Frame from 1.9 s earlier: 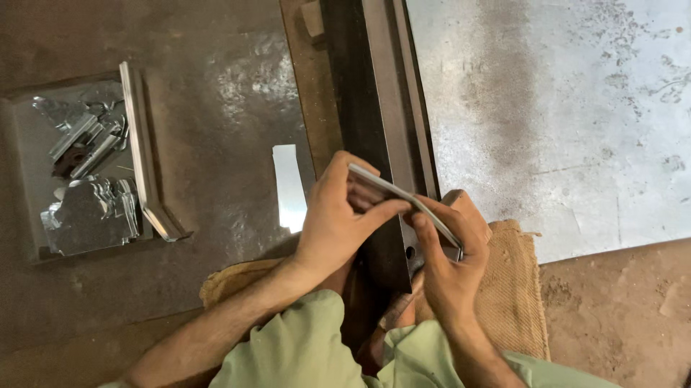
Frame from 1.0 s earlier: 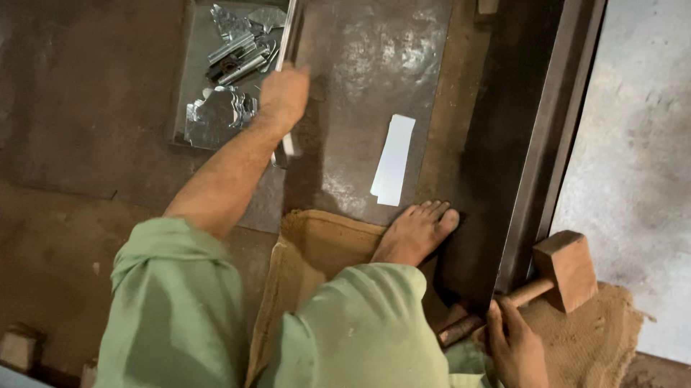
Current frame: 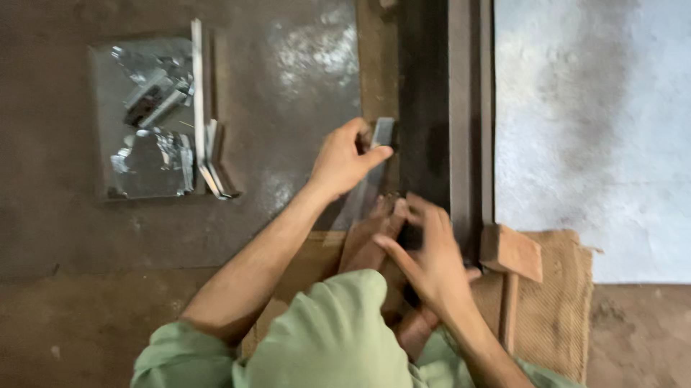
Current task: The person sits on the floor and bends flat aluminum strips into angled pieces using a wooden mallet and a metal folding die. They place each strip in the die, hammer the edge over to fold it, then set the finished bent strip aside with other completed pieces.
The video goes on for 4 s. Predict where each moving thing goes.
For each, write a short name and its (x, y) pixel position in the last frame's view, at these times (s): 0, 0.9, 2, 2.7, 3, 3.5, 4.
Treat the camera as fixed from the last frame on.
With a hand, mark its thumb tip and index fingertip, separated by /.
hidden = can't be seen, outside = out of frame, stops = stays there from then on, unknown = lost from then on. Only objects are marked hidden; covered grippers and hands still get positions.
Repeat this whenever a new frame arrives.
thin stack of aluminum strips: (367, 172) (426, 243) (420, 245) (415, 247) (413, 247) (414, 249) (425, 245)
left hand: (389, 153)/(372, 147) (427, 230)/(442, 171) (418, 230)/(427, 177) (411, 232)/(427, 182) (408, 231)/(424, 180) (406, 229)/(419, 178) (413, 231)/(421, 177)
right hand: (382, 240)/(410, 200) (421, 279)/(414, 241) (418, 280)/(408, 249) (413, 279)/(404, 251) (410, 283)/(403, 250) (421, 280)/(403, 257) (408, 288)/(409, 249)

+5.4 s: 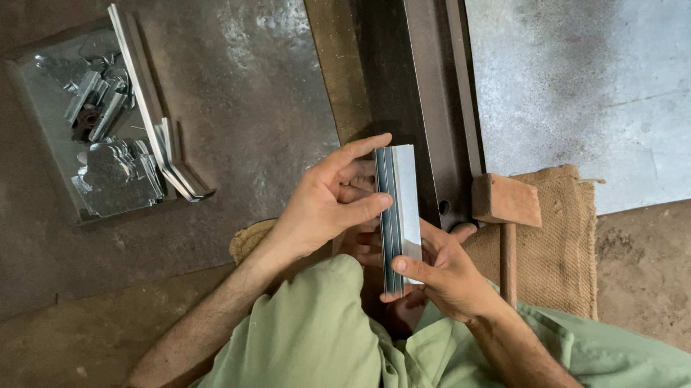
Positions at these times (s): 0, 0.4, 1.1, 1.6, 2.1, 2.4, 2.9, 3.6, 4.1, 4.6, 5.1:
wooden mallet: (506, 203) (506, 203) (506, 203) (506, 203) (506, 203) (506, 203) (506, 203) (506, 203) (480, 165) outside (489, 137)
thin stack of aluminum strips: (398, 218) (406, 208) (415, 189) (408, 193) (481, 191) (484, 199) (363, 128) (366, 103) (407, 98) stops
flat aluminum strip: hidden (371, 210) (297, 130) stops
left hand: (380, 202)/(381, 140) (354, 185)/(356, 134) (370, 179)/(367, 108) (405, 186)/(419, 126) (469, 213)/(525, 190) (478, 215)/(529, 196) (369, 148)/(385, 121) (353, 73)/(347, 79) (388, 57)/(399, 69) (391, 57)/(398, 65) (396, 56)/(393, 58)
right hand: (394, 255)/(380, 219) (390, 250)/(386, 208) (398, 239)/(398, 200) (405, 248)/(406, 202) (429, 199)/(440, 189) (455, 198)/(445, 181) (408, 231)/(419, 188) (479, 243)/(510, 220) (471, 265)/(478, 260) outside/(651, 297) (520, 249)/(511, 244)

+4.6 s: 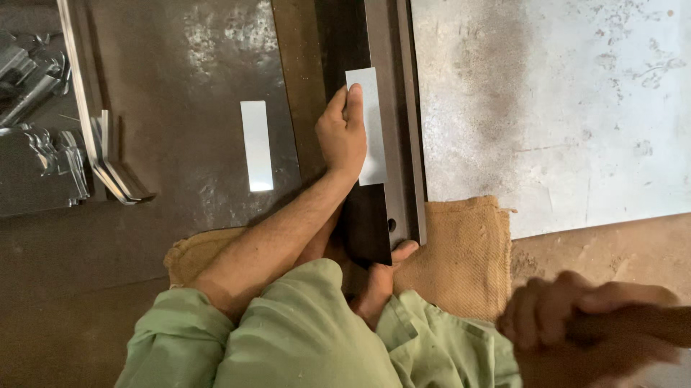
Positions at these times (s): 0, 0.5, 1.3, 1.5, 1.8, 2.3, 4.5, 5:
wooden mallet: (642, 325) (434, 169) (514, 92) (426, 80) (421, 70) (568, 164) hidden hidden
left hand: (355, 88)/(360, 97) (360, 88)/(356, 90) (360, 88)/(356, 91) (359, 92)/(354, 91) (357, 91)/(355, 93) (359, 89)/(356, 94) (399, 123)/(395, 118) (390, 106)/(395, 93)
right hand: (615, 305)/(558, 301) (457, 268)/(450, 264) (442, 192)/(440, 206) (442, 187)/(440, 197) (452, 176)/(447, 189) (463, 235)/(448, 257) unknown

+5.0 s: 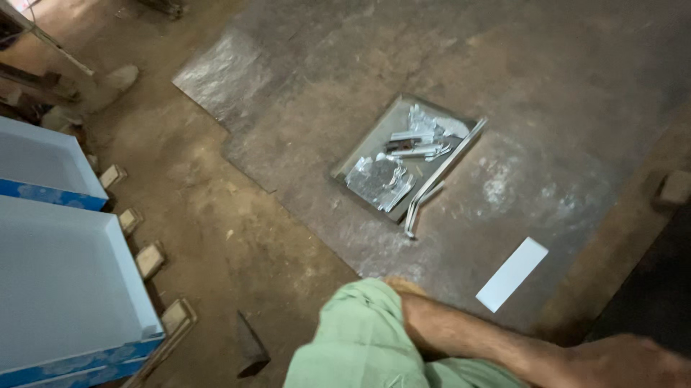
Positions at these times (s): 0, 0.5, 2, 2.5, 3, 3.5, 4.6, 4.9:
thin stack of aluminum strips: hidden (609, 337) (632, 378) (630, 375) (631, 375) (629, 375) (628, 375) (636, 376)
left hand: outside (620, 300)/(611, 304) (651, 335)/(639, 346) (646, 337)/(635, 340) (649, 336)/(635, 330) (652, 340)/(638, 339) (652, 334)/(629, 343) (666, 339)/(633, 346)

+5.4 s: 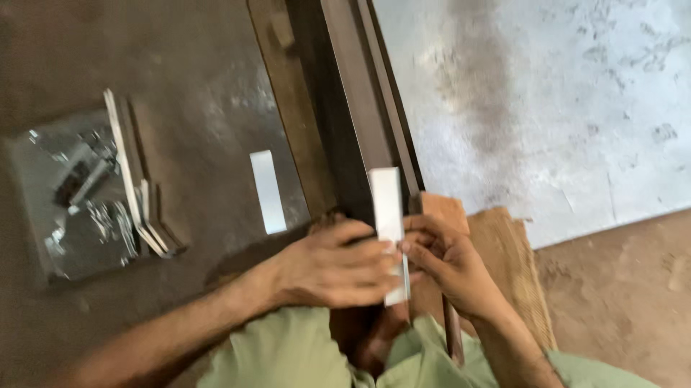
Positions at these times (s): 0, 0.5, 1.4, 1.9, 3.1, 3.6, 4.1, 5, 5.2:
wooden mallet: (444, 213) (444, 213) (630, 220) (657, 265) (415, 117) (433, 162) (613, 330) (424, 110) (442, 107)
thin stack of aluminum strips: (390, 235) (386, 200) (368, 157) (368, 155) (369, 182) (370, 180) (370, 179) (370, 181) (389, 204)
left hand: (383, 273)/(394, 266) (363, 171)/(363, 154) (355, 125)/(352, 124) (357, 125)/(353, 123) (363, 164)/(354, 164) (376, 214)/(371, 217) (375, 212)/(371, 213) (377, 213)/(372, 216) (384, 236)/(379, 234)
right hand: (414, 249)/(406, 229) (410, 220)/(410, 208) (504, 329)/(496, 318) (496, 319)/(493, 315) (387, 229)/(402, 225) (411, 257)/(420, 263) (490, 299)/(481, 289) (427, 231)/(431, 232) (417, 234)/(434, 235)

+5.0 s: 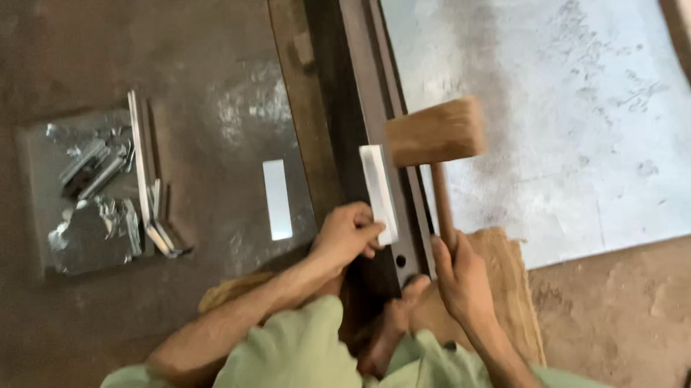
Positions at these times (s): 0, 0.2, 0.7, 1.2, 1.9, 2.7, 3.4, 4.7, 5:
wooden mallet: (435, 134) (452, 132) (448, 150) (421, 189) (528, 138) (534, 214) (434, 228) (515, 205) (477, 176)
thin stack of aluminum strips: (379, 195) (396, 218) (400, 225) (369, 187) (368, 187) (369, 186) (385, 147) (372, 200) (370, 201)
left hand: (384, 226)/(378, 229) (390, 249)/(384, 247) (387, 220)/(392, 212) (373, 213)/(357, 146) (372, 215)/(360, 148) (374, 218)/(362, 146) (362, 155)/(356, 138) (369, 185)/(353, 182) (368, 185)/(350, 183)
right hand: (432, 246)/(435, 247) (422, 248)/(437, 250) (427, 267)/(433, 258) (432, 288)/(443, 298) (464, 235)/(454, 252) (465, 298)/(457, 317) (428, 316)/(434, 331) (475, 308)/(469, 324) (460, 283)/(451, 295)

